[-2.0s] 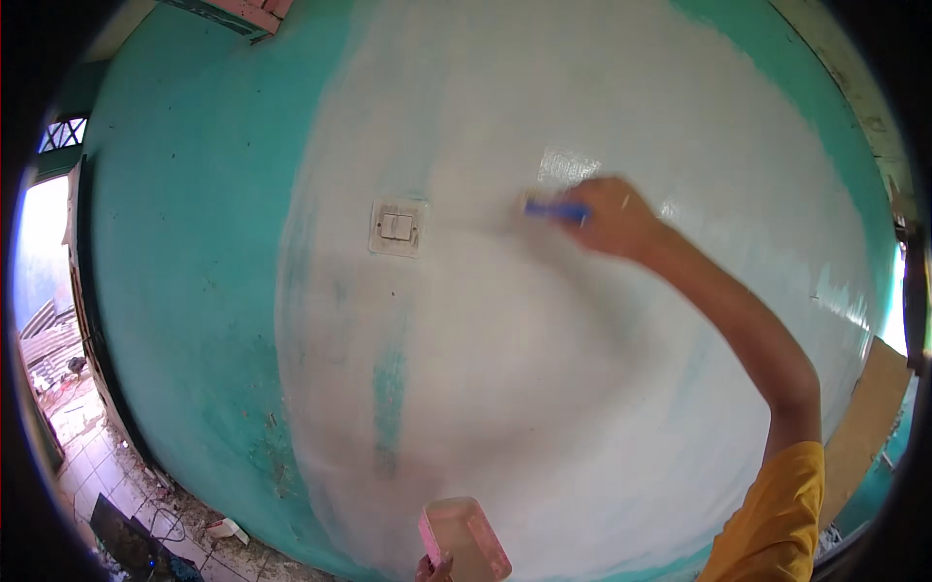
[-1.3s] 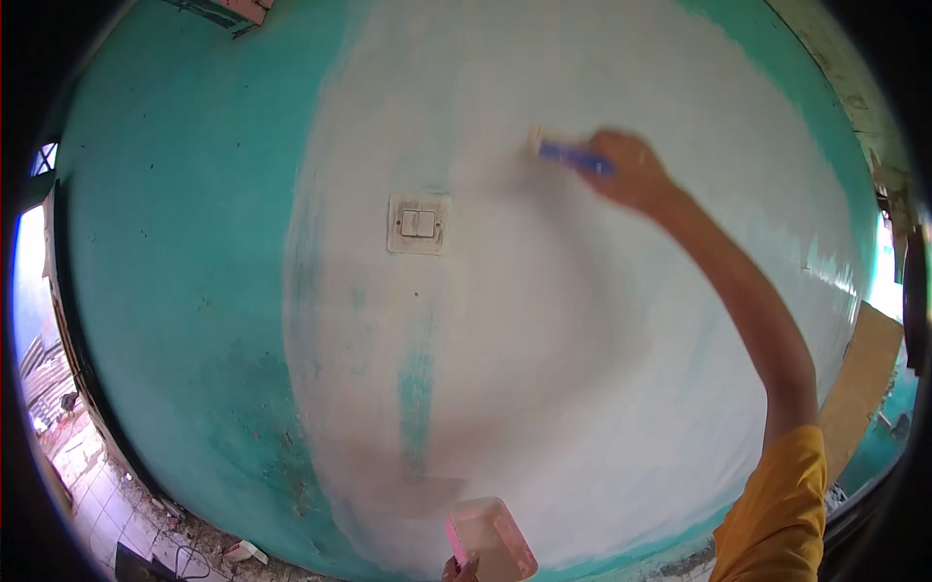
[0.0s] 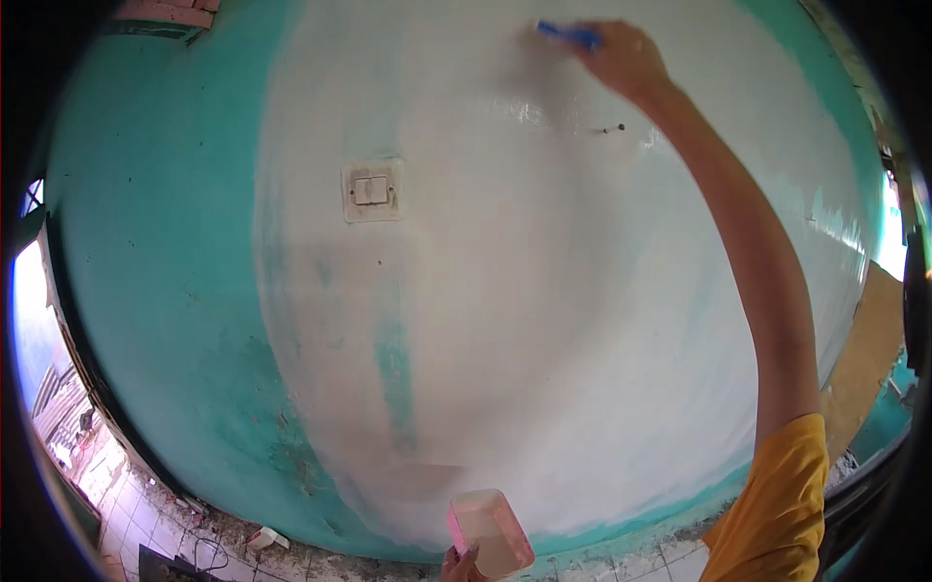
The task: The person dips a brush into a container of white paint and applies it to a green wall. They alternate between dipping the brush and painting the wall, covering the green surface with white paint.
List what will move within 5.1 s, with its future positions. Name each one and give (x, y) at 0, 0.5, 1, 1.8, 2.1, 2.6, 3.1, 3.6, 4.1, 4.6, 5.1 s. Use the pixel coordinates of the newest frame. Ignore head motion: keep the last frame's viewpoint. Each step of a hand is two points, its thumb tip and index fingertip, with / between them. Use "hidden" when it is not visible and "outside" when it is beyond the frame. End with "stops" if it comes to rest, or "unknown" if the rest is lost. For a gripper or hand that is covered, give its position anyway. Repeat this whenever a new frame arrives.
blue-handled paintbrush: (561, 35) (603, 42) (585, 231) (640, 90) (636, 13) (674, 35) (665, 241) (725, 434) (740, 494) (757, 486) (754, 458)
pink rectangular paint container: (489, 534) (535, 520) (576, 519) (588, 517) (580, 508) (575, 512) (582, 519) (656, 485) (700, 491) (705, 490) (707, 483)
left hand: (474, 544)/(465, 535) (518, 532)/(513, 528) (559, 535)/(551, 530) (581, 536)/(570, 530) (573, 529)/(568, 522) (556, 528)/(563, 525) (573, 538)/(563, 528) (655, 506)/(633, 499) (708, 508)/(676, 502) (717, 505)/(678, 502) (717, 496)/(682, 489)
right hand: (558, 39)/(575, 33) (587, 51)/(609, 56) (605, 235)/(602, 232) (641, 105)/(633, 95) (634, 25)/(647, 28) (668, 47)/(662, 41) (668, 255)/(662, 242) (725, 429)/(717, 422) (733, 499)/(733, 491) (752, 485)/(749, 482) (750, 457)/(747, 452)

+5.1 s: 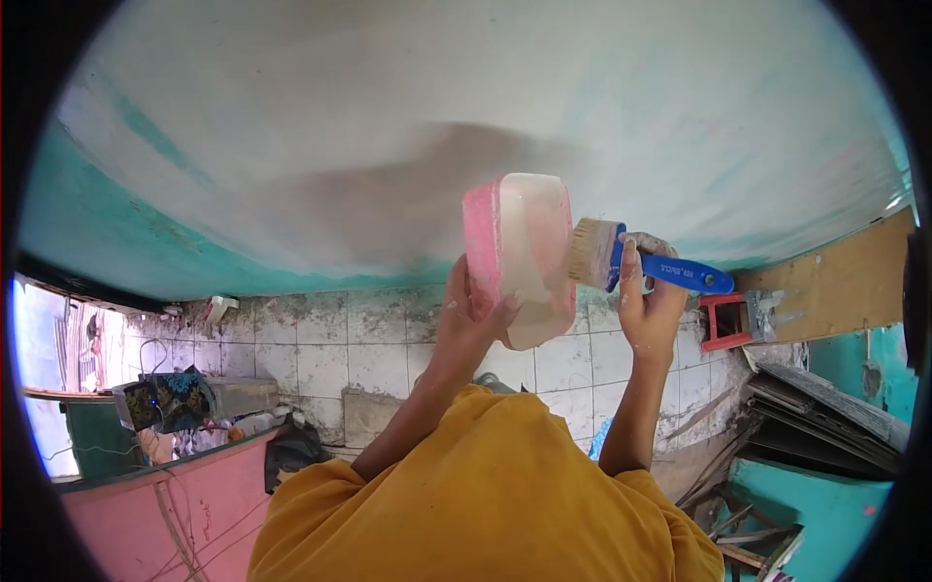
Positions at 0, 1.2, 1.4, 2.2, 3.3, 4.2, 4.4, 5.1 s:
blue-handled paintbrush: (638, 262) (702, 229) (706, 230) hidden hidden hidden hidden hidden
pink rectangular paint container: (520, 259) (656, 242) (666, 250) (668, 229) (631, 189) (649, 190) (669, 191) (704, 227)
left hand: (519, 297)/(480, 251) (651, 262)/(621, 240) (659, 272)/(633, 253) (669, 256)/(634, 231) (635, 227)/(593, 195) (637, 201)/(612, 199) (656, 206)/(645, 205) (701, 241)/(679, 233)
right hand: (629, 254)/(630, 242) (719, 229)/(706, 218) (721, 231)/(711, 221) unknown

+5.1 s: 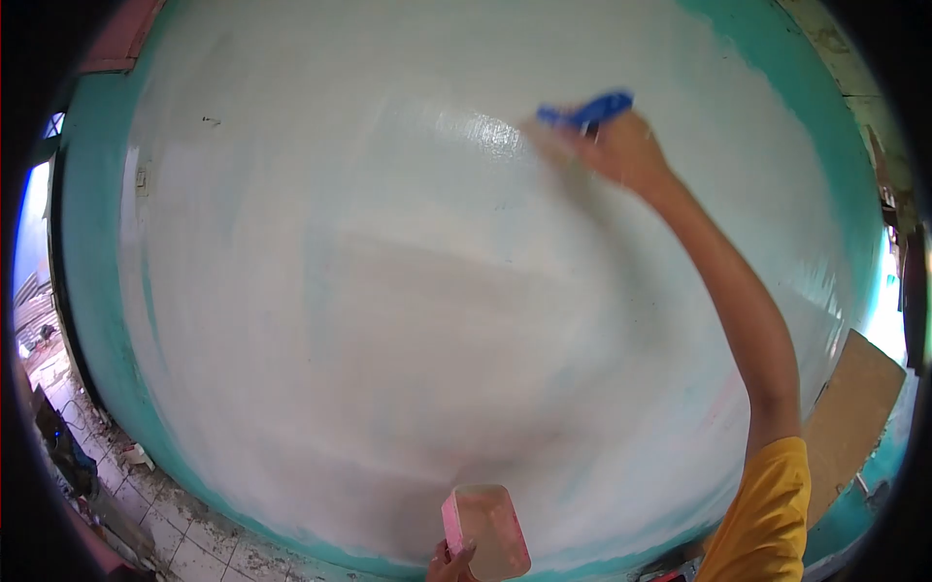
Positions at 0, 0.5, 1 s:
blue-handled paintbrush: (572, 119) (459, 384) (542, 86)
pink rectangular paint container: (486, 533) (448, 550) (410, 557)
left hand: (469, 543)/(467, 539) (431, 564)/(425, 552) (387, 566)/(386, 559)
right hand: (554, 132)/(575, 133) (471, 393)/(462, 382) (544, 95)/(561, 91)

